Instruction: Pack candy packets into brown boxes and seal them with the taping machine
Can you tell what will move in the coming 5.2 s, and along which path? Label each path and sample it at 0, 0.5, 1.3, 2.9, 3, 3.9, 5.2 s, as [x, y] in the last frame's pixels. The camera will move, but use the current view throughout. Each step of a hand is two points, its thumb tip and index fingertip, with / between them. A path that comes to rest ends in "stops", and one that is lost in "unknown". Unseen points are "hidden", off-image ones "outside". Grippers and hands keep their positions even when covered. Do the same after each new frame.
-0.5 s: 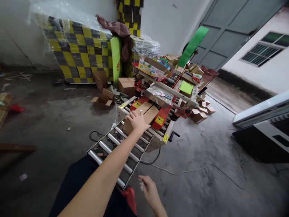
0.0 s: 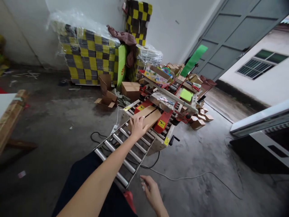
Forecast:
brown cardboard candy box: hidden hidden hidden [126, 151] [137, 153] [133, 154] [135, 153]
left hand: [147, 125]/[144, 117] [157, 121]/[152, 115] outside [149, 161]/[147, 162] [153, 160]/[153, 160] [131, 158]/[126, 156] [137, 166]/[137, 154]
right hand: [143, 182]/[139, 177] [143, 178]/[139, 174] [137, 183]/[134, 178] [145, 147]/[139, 157] unknown

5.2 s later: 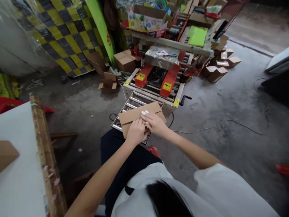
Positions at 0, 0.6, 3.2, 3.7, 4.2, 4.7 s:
brown cardboard candy box: [141, 120] [141, 110] hidden hidden hidden hidden
brown cardboard candy box: [6, 154] [6, 154] [135, 118] [135, 115] stops
left hand: [147, 129]/[146, 120] [142, 125]/[129, 110] [149, 122]/[151, 121] [123, 133]/[122, 129] [125, 121]/[120, 116] [130, 121]/[134, 113]
right hand: [142, 119]/[137, 113] [141, 108]/[137, 105] [156, 112]/[155, 113] [150, 128]/[147, 114] [145, 116]/[146, 111] [135, 116]/[137, 111]

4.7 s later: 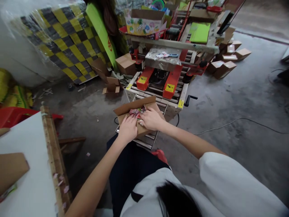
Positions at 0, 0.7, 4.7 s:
brown cardboard candy box: [138, 119] [143, 124] hidden
brown cardboard candy box: [11, 170] [11, 170] [140, 128]
left hand: [134, 126]/[137, 118] [131, 121]/[125, 112] [157, 126]/[158, 127]
right hand: [139, 121]/[140, 116] [144, 133]/[144, 118] [159, 114]/[158, 116]

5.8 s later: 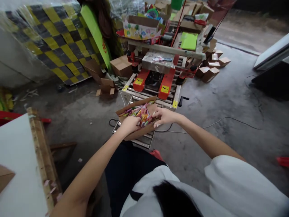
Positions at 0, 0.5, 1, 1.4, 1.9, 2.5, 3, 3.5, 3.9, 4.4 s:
brown cardboard candy box: [139, 118] [138, 118] [139, 118] [138, 119] [138, 120] [138, 119] [142, 124] [142, 124] [142, 115] [143, 117]
left hand: [138, 127]/[137, 126] [139, 123]/[134, 113] [139, 119]/[137, 118] [138, 117]/[137, 118] [138, 118]/[138, 111] [139, 116]/[135, 116] [138, 116]/[131, 106] [141, 139]/[132, 118] [149, 128]/[136, 114] [145, 136]/[135, 118]
right hand: [152, 128]/[151, 120] [148, 119]/[148, 107] [140, 115]/[141, 117] [141, 114]/[139, 101] [141, 115]/[139, 100] [141, 115]/[139, 100] [141, 115]/[143, 111] [144, 111]/[143, 108] [143, 118]/[146, 105] [134, 133]/[135, 115]

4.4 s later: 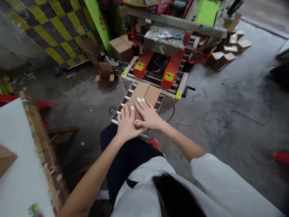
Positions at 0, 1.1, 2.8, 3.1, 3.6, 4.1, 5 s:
brown cardboard candy box: [142, 105] [148, 77] hidden hidden hidden hidden hidden
brown cardboard candy box: [5, 160] [5, 160] [129, 120] [139, 120] stops
left hand: [143, 126]/[133, 106] [12, 213]/outside [154, 127]/[154, 130] [159, 135]/[160, 132] [129, 128]/[121, 122] [131, 121]/[133, 117] [143, 132]/[142, 117]
right hand: [132, 123]/[134, 103] [137, 115]/[134, 105] [151, 111]/[151, 116] [160, 107]/[158, 107] [154, 115]/[154, 108] [150, 118]/[148, 113] [148, 118]/[149, 113]

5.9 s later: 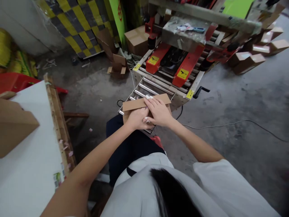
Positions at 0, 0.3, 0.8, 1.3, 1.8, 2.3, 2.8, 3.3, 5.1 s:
brown cardboard candy box: [146, 111] [147, 112] [148, 111] [152, 111] [152, 112] [154, 112] [152, 104] hidden hidden
brown cardboard candy box: [14, 125] [14, 125] [14, 125] [14, 125] [14, 125] [14, 125] [14, 125] [14, 125] [139, 112]
left hand: [152, 124]/[150, 110] [147, 125]/[141, 109] [145, 128]/[141, 102] [146, 94]/[145, 90] [149, 107]/[149, 99] [151, 108]/[153, 101] [146, 106]/[149, 100] [106, 135]/[109, 130] [158, 118]/[161, 120]
right hand: [141, 121]/[144, 100] [143, 120]/[144, 101] [149, 113]/[157, 98] [156, 102]/[165, 91] [156, 105]/[163, 92] [156, 103]/[163, 91] [142, 128]/[146, 107] unknown

